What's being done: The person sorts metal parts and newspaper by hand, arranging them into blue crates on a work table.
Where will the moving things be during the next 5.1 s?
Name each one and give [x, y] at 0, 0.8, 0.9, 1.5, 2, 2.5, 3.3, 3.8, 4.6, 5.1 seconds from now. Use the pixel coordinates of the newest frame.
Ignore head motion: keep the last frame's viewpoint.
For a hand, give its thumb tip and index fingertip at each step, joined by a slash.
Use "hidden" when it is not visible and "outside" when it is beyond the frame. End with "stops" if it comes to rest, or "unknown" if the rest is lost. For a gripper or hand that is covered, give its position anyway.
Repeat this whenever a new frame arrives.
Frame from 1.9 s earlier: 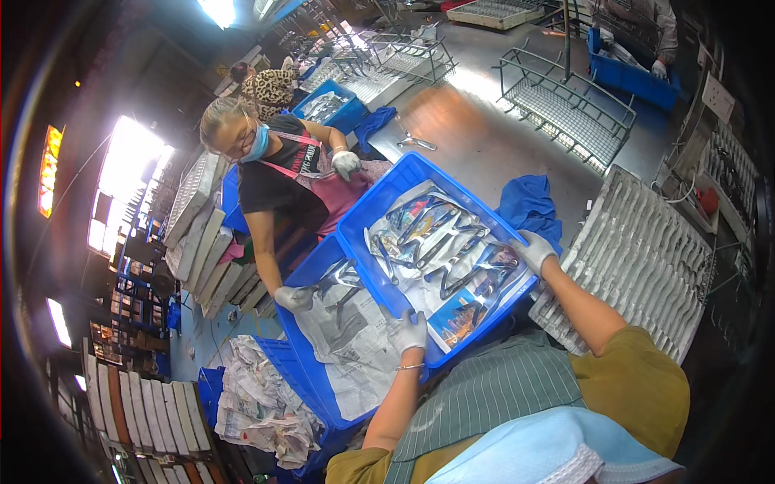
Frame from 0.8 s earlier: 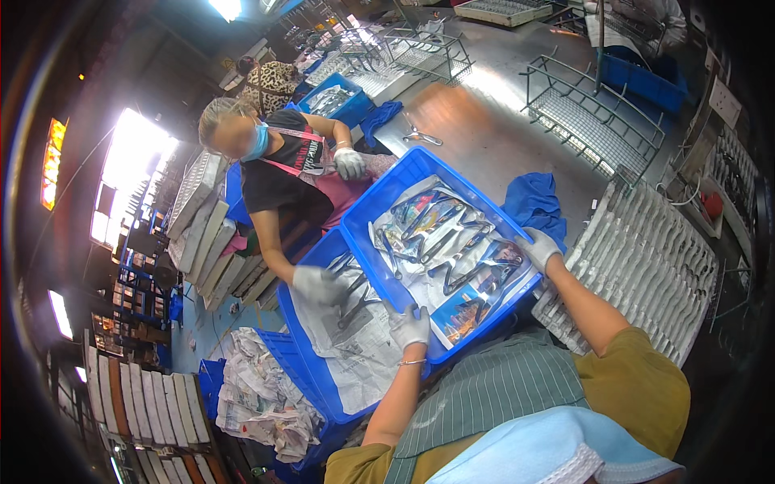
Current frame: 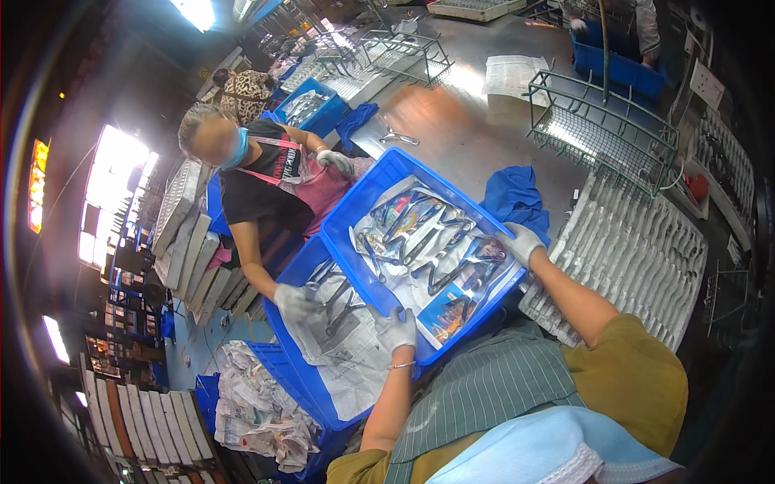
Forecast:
left hand: [408, 312]/[400, 310] [408, 311]/[399, 310] [408, 311]/[399, 310] [412, 311]/[403, 310] [416, 313]/[407, 310] [421, 316]/[415, 313] stops

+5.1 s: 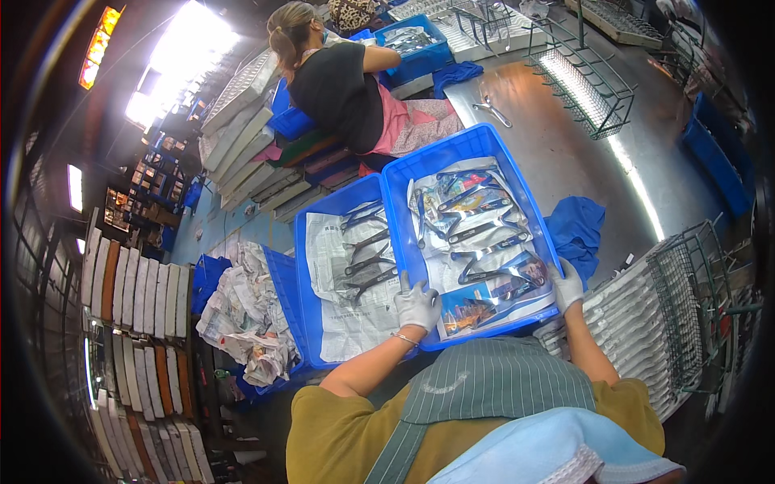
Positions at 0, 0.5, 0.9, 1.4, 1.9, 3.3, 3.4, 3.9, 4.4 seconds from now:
left hand: [438, 299]/[434, 296] [438, 299]/[435, 296] [437, 300]/[434, 297] [430, 300]/[430, 297] [432, 300]/[431, 295] [429, 297]/[427, 294] [428, 297]/[425, 294] [425, 295]/[422, 290] [422, 290]/[417, 285]
right hand: [550, 266]/[556, 260] [550, 266]/[555, 261] [550, 266]/[554, 260] [543, 267]/[546, 260] [545, 268]/[549, 261] [540, 266]/[544, 260] [538, 266]/[542, 259] [535, 263]/[539, 255] [533, 259]/[538, 250]

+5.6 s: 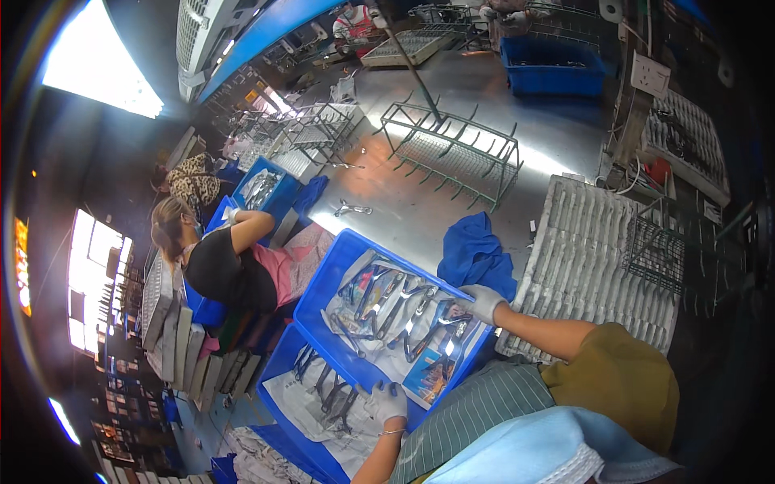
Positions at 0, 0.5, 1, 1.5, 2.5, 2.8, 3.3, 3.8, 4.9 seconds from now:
shiny forked metal handle: [345, 405] [345, 405] [345, 405] [345, 405] [345, 405] [345, 405] [345, 405] [362, 389] [354, 395]
left hand: [397, 386]/[394, 386] [397, 386]/[395, 385] [397, 386]/[395, 386] [398, 387]/[395, 386] [403, 384]/[401, 382] [405, 379]/[403, 379] [367, 391]/[360, 384] [356, 391]/[357, 390] [344, 374]/[347, 371]
right hand: [456, 302]/[457, 294] [459, 301]/[459, 292] [458, 302]/[460, 293] [461, 301]/[461, 292] [467, 293]/[472, 283] [475, 284]/[477, 266] [414, 389]/[400, 378] [424, 398]/[408, 390] [423, 396]/[409, 393]

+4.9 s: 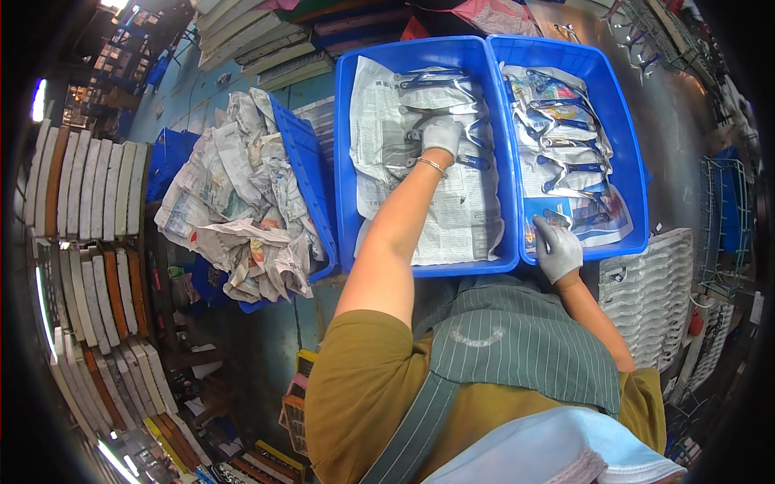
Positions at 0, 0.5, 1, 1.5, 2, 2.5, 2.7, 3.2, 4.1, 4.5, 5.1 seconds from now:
shiny forked metal handle: [463, 161] [462, 165] [465, 164] [457, 141] stops
shiny forked metal handle: hidden hidden hidden hidden [665, 90] [665, 90] [665, 90] [654, 93] [649, 78] [540, 136] [399, 203]
shiny forked metal handle: hidden hidden hidden hidden [655, 68] [655, 68] [655, 68] [655, 68] [654, 68] [585, 111] [443, 162]
left hand: [452, 131]/[453, 132] [453, 164]/[451, 158] [452, 158]/[458, 157] [440, 130]/[426, 119] [435, 149]/[413, 130] [467, 203]/[462, 175] [478, 184]/[461, 161] [509, 220]/[504, 192] [513, 220]/[508, 201] [523, 184]/[499, 153] [396, 225]/[385, 210]
right hand: [540, 235]/[538, 221] [542, 233]/[539, 219] [541, 233]/[540, 220] [541, 234]/[540, 221] [535, 236]/[535, 227] [528, 238]/[528, 228] [583, 198]/[577, 186] [649, 96]/[658, 105] [639, 73]/[638, 74] [559, 132]/[541, 127] [436, 189]/[424, 174]

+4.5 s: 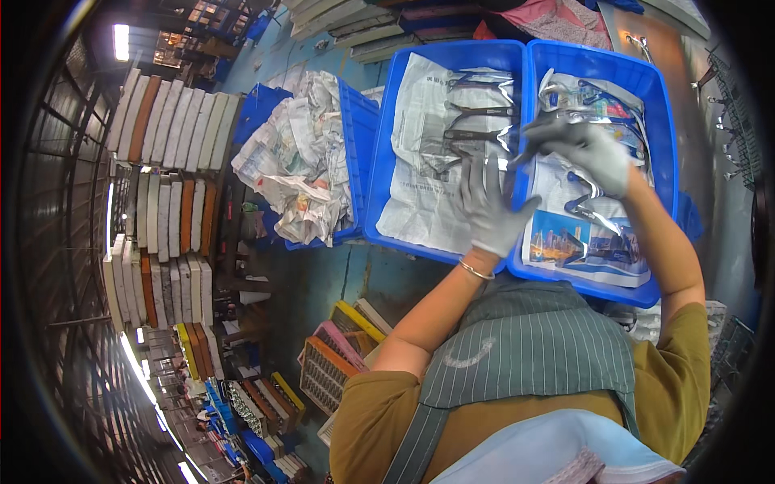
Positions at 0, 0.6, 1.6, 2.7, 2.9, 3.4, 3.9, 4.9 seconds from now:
shiny forked metal handle: [530, 148] [421, 188] [467, 179] [458, 180] stops
shiny forked metal handle: [557, 125] [470, 159] stops
pair of shiny metal handles: hidden hidden [699, 147] [530, 158] [467, 187] [457, 216] stops
bunch of shiny metal handles: hidden hidden hidden hidden hidden hidden [727, 209] [718, 193]
left hand: [527, 194]/[498, 159] [414, 206]/[409, 192] [503, 209]/[494, 183] [535, 207]/[518, 170] [482, 196]/[481, 187] [450, 212]/[461, 218] [516, 226]/[509, 193] [510, 228]/[510, 199]
right hand: [554, 147]/[540, 139] [465, 183]/[459, 166] [701, 136]/[700, 133] [535, 156]/[527, 144] [564, 138]/[552, 118] [695, 208]/[693, 200] [737, 212]/[736, 205] [737, 176]/[734, 172]

